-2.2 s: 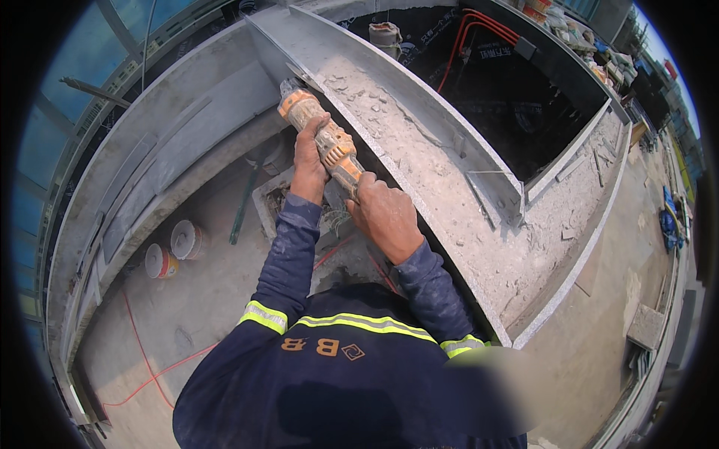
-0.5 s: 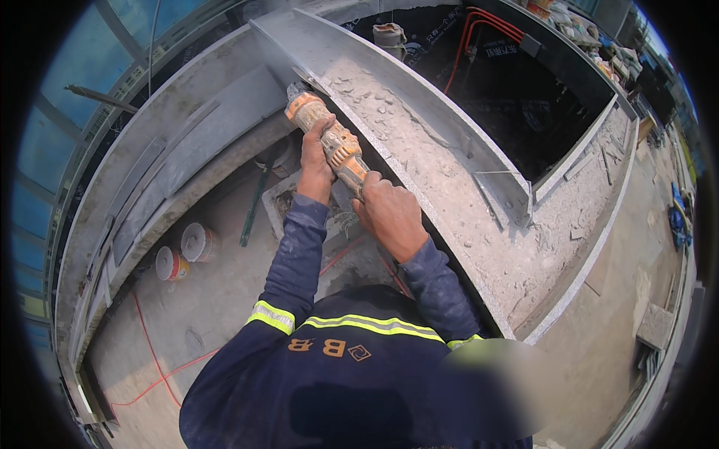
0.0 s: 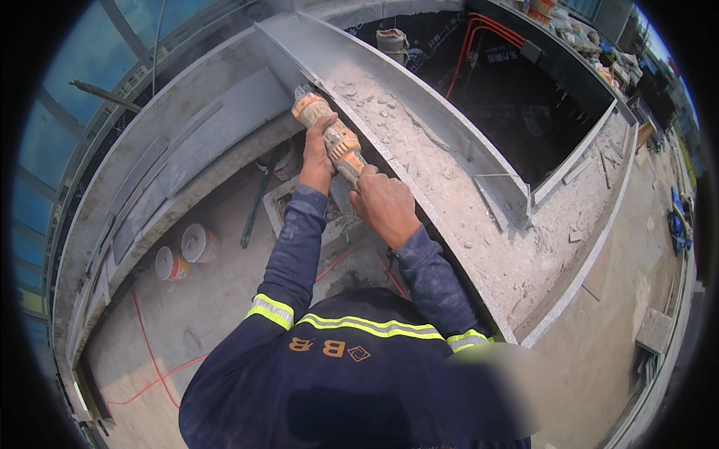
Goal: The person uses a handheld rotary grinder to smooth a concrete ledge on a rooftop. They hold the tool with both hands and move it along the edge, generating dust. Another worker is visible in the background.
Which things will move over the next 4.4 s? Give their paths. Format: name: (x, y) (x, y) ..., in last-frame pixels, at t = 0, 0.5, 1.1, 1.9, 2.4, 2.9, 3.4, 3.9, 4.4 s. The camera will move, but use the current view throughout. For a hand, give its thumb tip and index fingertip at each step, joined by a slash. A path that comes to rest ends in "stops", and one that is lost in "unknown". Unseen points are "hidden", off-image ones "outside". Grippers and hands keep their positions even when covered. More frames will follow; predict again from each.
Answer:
right hand: (358, 196)/(373, 183) (363, 211)/(383, 197) (359, 202)/(376, 189) (365, 211)/(384, 200) (362, 207)/(380, 194) (357, 198)/(375, 189) (366, 214)/(386, 202) (362, 204)/(379, 191) (363, 207)/(381, 194)

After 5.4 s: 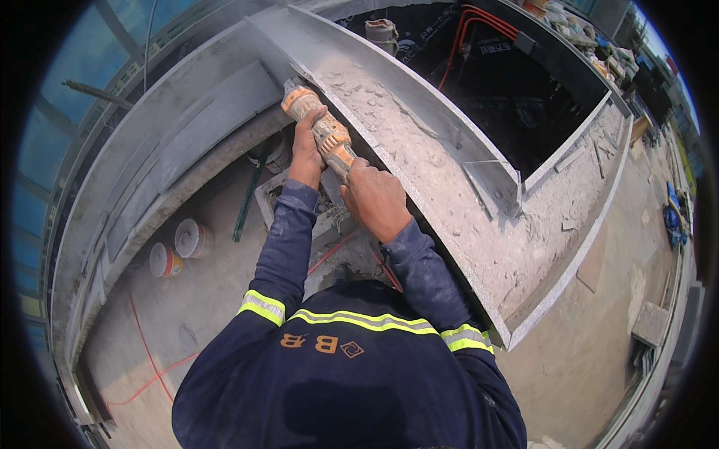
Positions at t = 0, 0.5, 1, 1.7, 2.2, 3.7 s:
right hand: (349, 190)/(364, 179) (356, 205)/(374, 193) stops

